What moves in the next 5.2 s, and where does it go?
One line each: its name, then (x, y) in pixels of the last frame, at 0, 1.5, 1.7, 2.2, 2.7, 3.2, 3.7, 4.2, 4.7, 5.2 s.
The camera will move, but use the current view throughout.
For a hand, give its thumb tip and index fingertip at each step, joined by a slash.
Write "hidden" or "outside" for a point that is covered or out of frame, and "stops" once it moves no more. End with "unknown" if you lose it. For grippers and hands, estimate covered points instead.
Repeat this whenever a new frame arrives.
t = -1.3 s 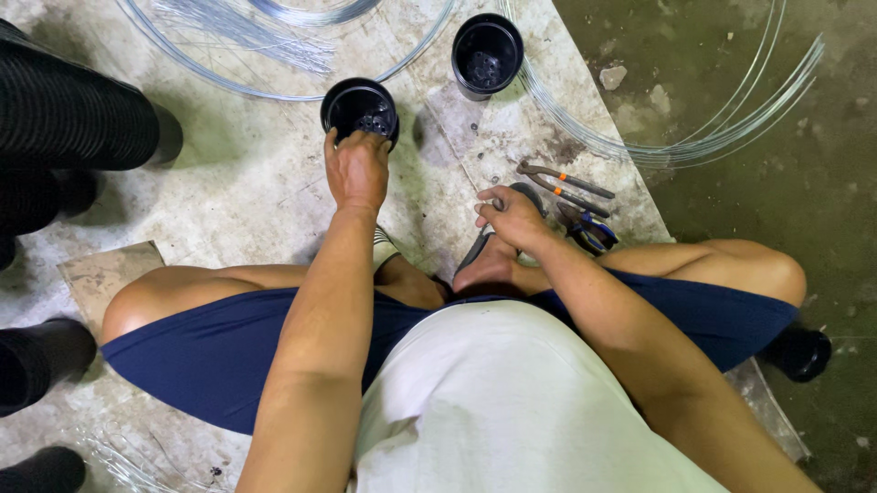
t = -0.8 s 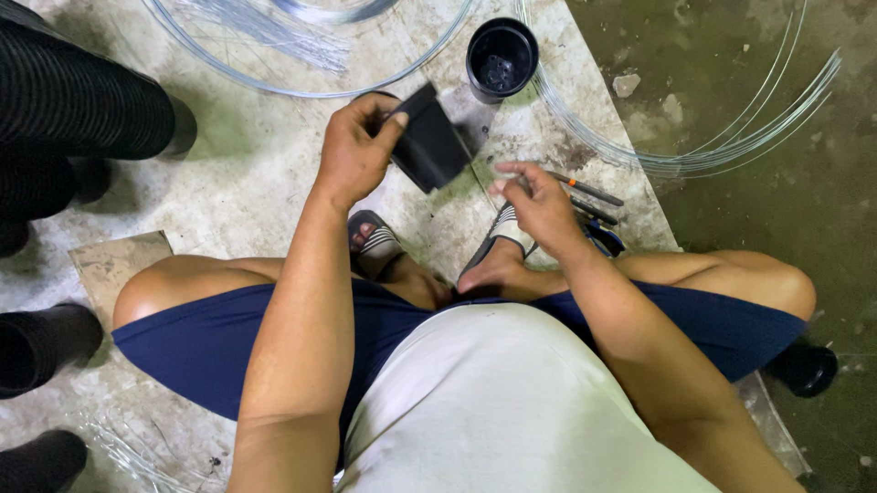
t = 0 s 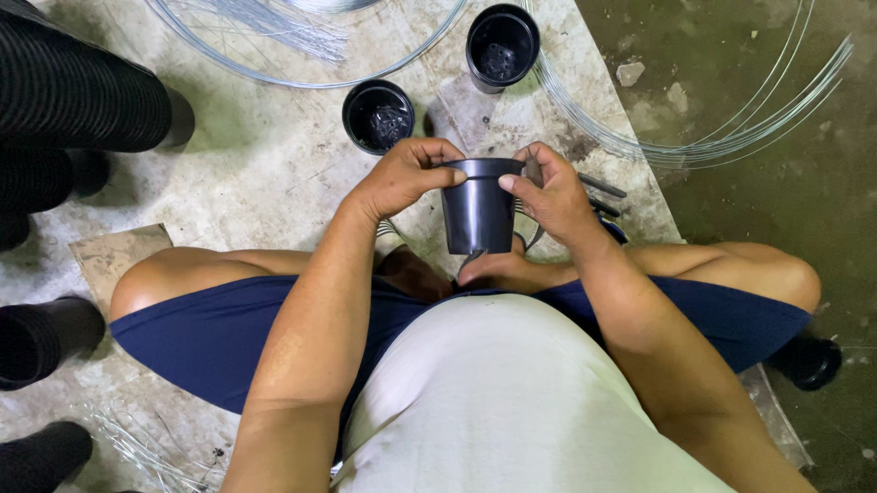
black plastic plant pot: (480, 204) (467, 185) (467, 186) (467, 188) (467, 192) (463, 188) (456, 173) (468, 161) (485, 157) (482, 122)
gray pointed metal hand tool: (532, 170) (500, 177) (501, 178) (501, 179) (501, 180) (500, 182) (512, 184) (523, 185) (533, 187) (539, 172)
left hand: (462, 178)/(469, 169) (466, 170)/(472, 154) (466, 169)/(469, 154) (467, 171)/(471, 156) (468, 172)/(471, 158) (468, 174)/(474, 160) (474, 183)/(480, 174) (475, 165)/(483, 152) (463, 136)/(464, 126) (487, 175)/(492, 163)
right hand: (502, 182)/(512, 168) (484, 179)/(487, 165) (484, 178)/(487, 164) (483, 181)/(488, 167) (484, 184)/(486, 169) (487, 187)/(489, 172) (482, 191)/(492, 180) (528, 181)/(524, 177) (492, 205)/(520, 148) (548, 150)/(530, 152)

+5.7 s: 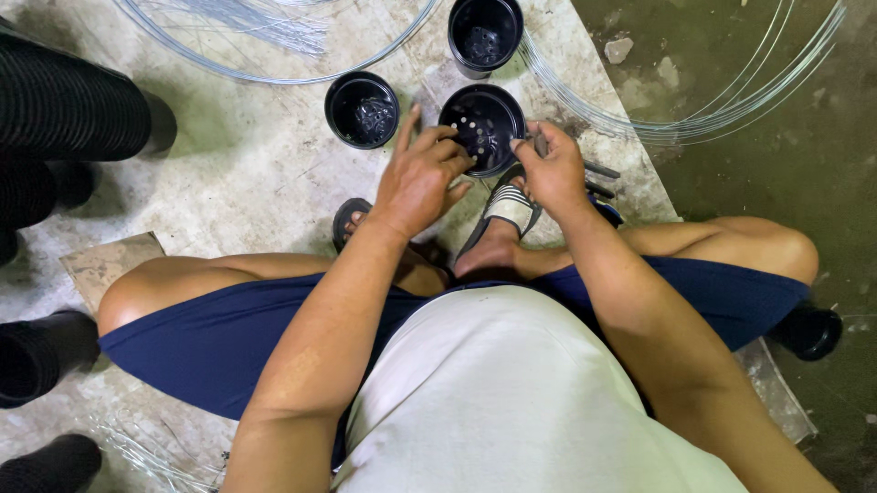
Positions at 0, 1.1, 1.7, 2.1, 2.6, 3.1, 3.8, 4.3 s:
black plastic plant pot: (481, 130) (475, 130) (473, 130) (473, 131) (460, 145) (459, 160) (458, 162) (449, 168)
gray pointed metal hand tool: (540, 144) (534, 147) (532, 147) (532, 148) (512, 157) (489, 169) (488, 171) (482, 178)
left hand: (464, 186)/(469, 164) (464, 185)/(471, 174) (463, 184)/(470, 174) (463, 185)/(469, 175) (459, 168)/(456, 160) (455, 160)/(456, 151) (455, 162)/(456, 152) (458, 172)/(462, 159)
right hand: (515, 144)/(519, 134) (507, 147)/(513, 130) (506, 147)/(512, 131) (506, 147)/(512, 131) (513, 151)/(505, 141) (474, 168)/(474, 153) (473, 174)/(473, 155) (471, 183)/(475, 166)

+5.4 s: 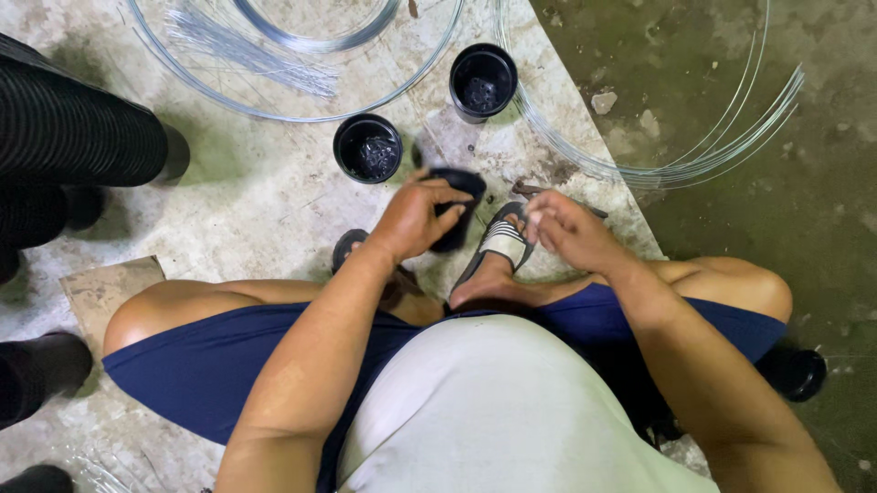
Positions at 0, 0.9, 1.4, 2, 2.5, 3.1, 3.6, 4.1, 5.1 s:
black plastic plant pot: (454, 205) (480, 87) stops
black plastic plant pot: (367, 148) (367, 148) (366, 150) (363, 145) (428, 175) (446, 201) stops
gray pointed metal hand tool: hidden hidden (513, 211) (494, 223) (496, 228) (500, 236) stops
left hand: (460, 216)/(469, 203) (400, 178)/(392, 168) (397, 176)/(395, 176) (385, 169)/(388, 177) (401, 148)/(400, 149) (433, 177)/(447, 164) stops
right hand: (531, 219)/(524, 212) (529, 142)/(525, 139) (500, 217)/(494, 212) (480, 229)/(478, 224) (485, 193)/(482, 168) (486, 219)/(478, 202) (484, 221)/(473, 206) stops

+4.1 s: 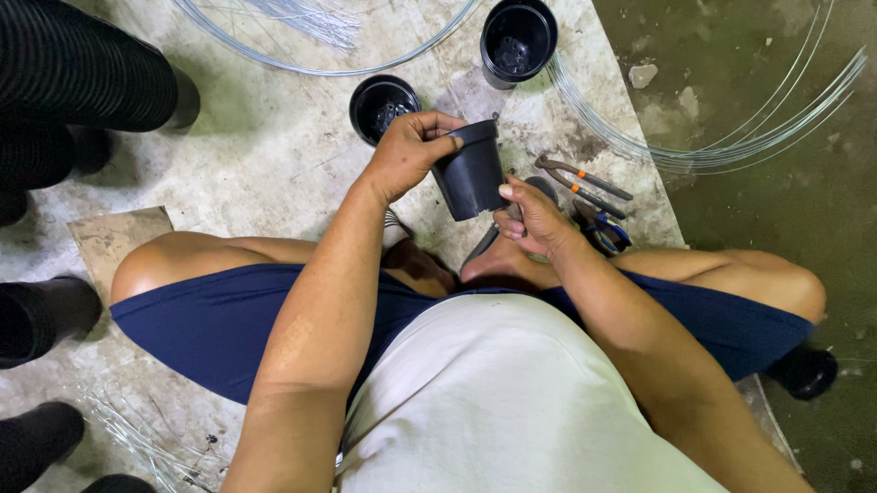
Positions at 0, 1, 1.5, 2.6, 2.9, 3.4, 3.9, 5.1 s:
black plastic plant pot: (467, 170) (471, 170) (470, 172) (469, 183) (468, 184) (464, 186) (452, 183) (501, 139)
gray pointed metal hand tool: (513, 210) (514, 209) hidden (502, 172) (501, 175) (498, 178) (480, 185) (562, 152)
left hand: (459, 142)/(468, 132) (460, 143)/(469, 134) (462, 147)/(471, 135) (467, 158)/(475, 147) (467, 161)/(475, 148) (466, 167)/(472, 154) (468, 175)/(473, 170) (519, 194)/(523, 168)
right hand: (504, 190)/(487, 175) (504, 188)/(488, 176) (517, 182)/(511, 171) (485, 170)/(485, 158) (484, 173)/(484, 160) (483, 177)/(485, 163) (478, 191)/(487, 176) (531, 143)/(537, 134)

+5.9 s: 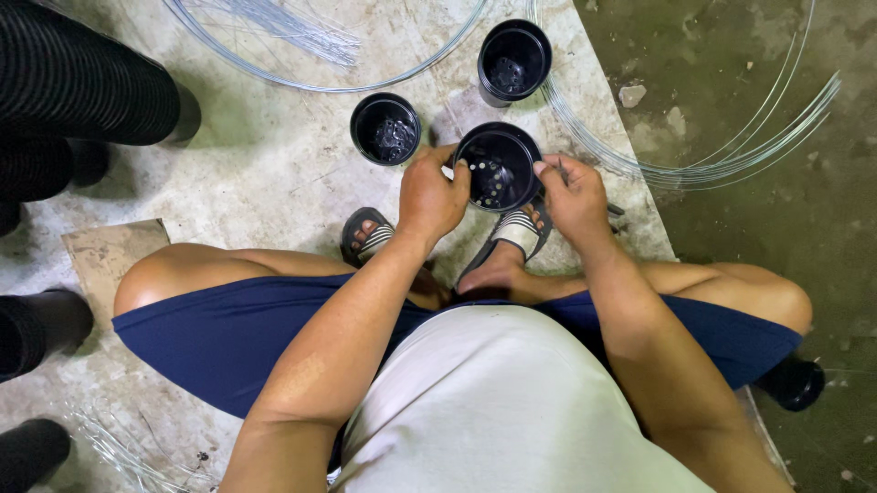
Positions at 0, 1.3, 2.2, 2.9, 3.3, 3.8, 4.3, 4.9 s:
left hand: (465, 161)/(461, 149) (463, 173)/(460, 162) (497, 222)/(496, 201) (497, 225)/(500, 214) (496, 224)/(499, 213) (496, 221)/(498, 212) (493, 220)/(494, 213) (488, 217)/(491, 209)
right hand: (537, 165)/(533, 166) (535, 166)/(535, 150) (547, 159)/(544, 142) (542, 158)/(539, 140) (542, 159)/(539, 141) (539, 158)/(536, 144) (536, 161)/(536, 149) (532, 163)/(533, 152)

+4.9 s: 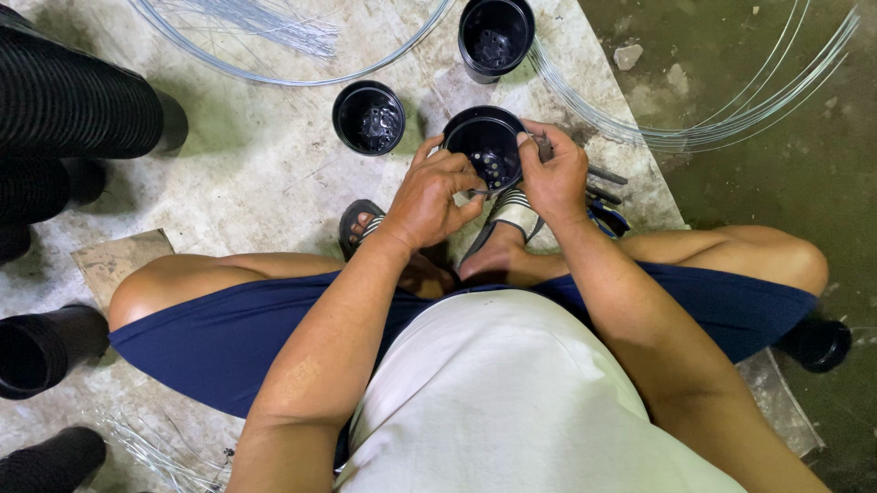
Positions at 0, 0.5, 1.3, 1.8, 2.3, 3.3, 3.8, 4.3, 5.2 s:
black plastic plant pot: (484, 149) (475, 156) (473, 159) (469, 158) (447, 150) (471, 190) (465, 125) (525, 33) (506, 6)
gray pointed metal hand tool: (543, 147) (516, 171) (502, 178) (502, 179) (490, 188) (512, 202) hidden hidden (501, 177)
left hand: (478, 199)/(482, 191) (462, 161)/(462, 156) (463, 164)/(463, 158) (465, 166)/(464, 161) (464, 182)/(452, 178) (482, 209)/(482, 194) (473, 175)/(475, 164) (432, 125)/(412, 92) (400, 126)/(396, 122)
right hand: (524, 137)/(524, 126) (501, 172)/(499, 153) (486, 179)/(485, 160) (485, 180)/(483, 161) (481, 189)/(487, 176) (506, 210)/(511, 197) (540, 168)/(531, 167) (546, 70)/(548, 59) (485, 183)/(481, 181)

